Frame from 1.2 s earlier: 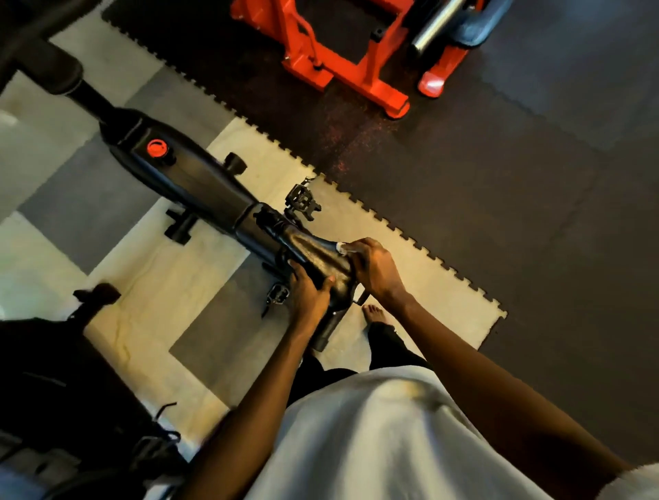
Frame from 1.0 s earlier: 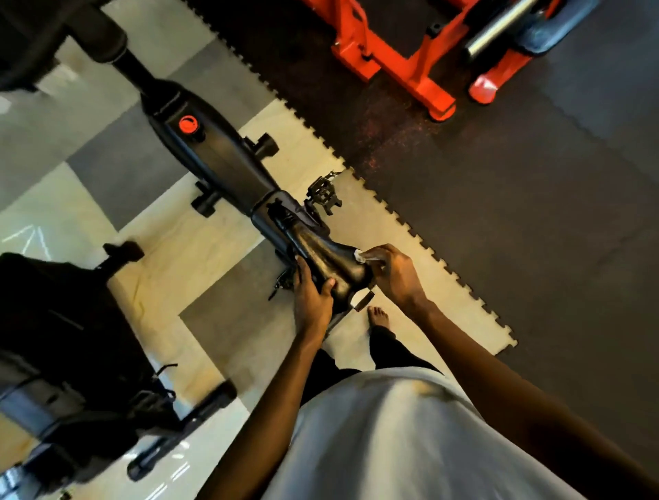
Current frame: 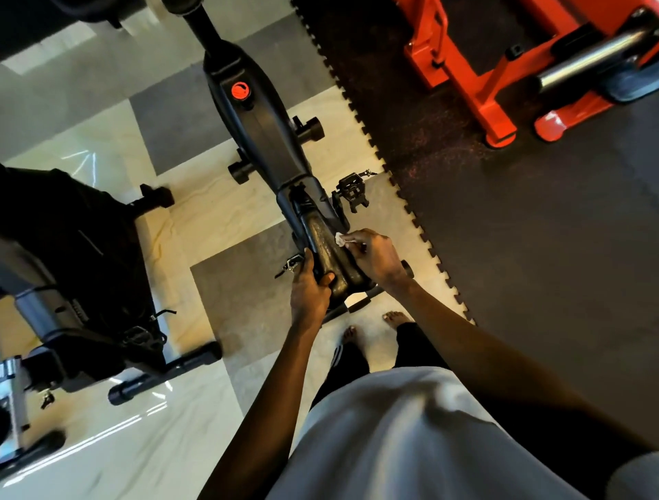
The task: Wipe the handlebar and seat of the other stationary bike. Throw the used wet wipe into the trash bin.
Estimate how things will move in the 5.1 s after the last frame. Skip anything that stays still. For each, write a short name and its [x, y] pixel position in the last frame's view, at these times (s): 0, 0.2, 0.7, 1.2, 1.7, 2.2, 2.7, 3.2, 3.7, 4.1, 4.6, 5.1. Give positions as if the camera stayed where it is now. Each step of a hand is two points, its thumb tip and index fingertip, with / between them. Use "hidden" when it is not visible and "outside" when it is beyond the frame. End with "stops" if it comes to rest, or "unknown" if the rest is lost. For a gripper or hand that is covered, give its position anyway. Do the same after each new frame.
crumpled white wet wipe: [341, 239] [337, 236] [329, 227] [369, 257] [376, 260] [248, 290] outside outside hidden hidden hidden hidden
left hand: [332, 277]/[310, 249] [331, 278]/[309, 252] [329, 278]/[308, 258] [329, 280]/[309, 267] [299, 302]/[290, 294] [166, 498]/[147, 487] outside unknown
right hand: [350, 247]/[344, 241] [346, 239]/[338, 232] [335, 229]/[331, 225] [374, 259]/[374, 257] [376, 269]/[366, 263] [247, 318]/[244, 294] outside outside unknown

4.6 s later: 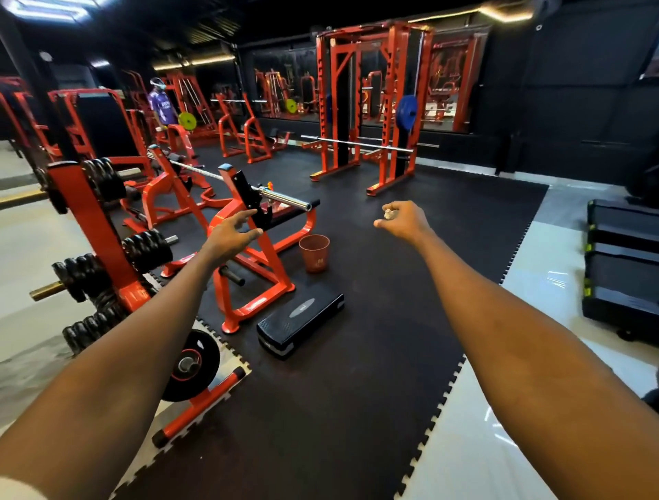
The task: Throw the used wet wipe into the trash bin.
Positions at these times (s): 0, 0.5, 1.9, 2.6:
crumpled white wet wipe: [389, 213] [388, 188] [348, 156] [332, 182]
left hand: [262, 234]/[257, 214] [306, 204]/[299, 193] [313, 166]/[307, 163] [311, 190]/[305, 191]
right hand: [375, 223]/[385, 212] [381, 193]/[384, 187] [346, 159]/[346, 157] [331, 184]/[330, 184]

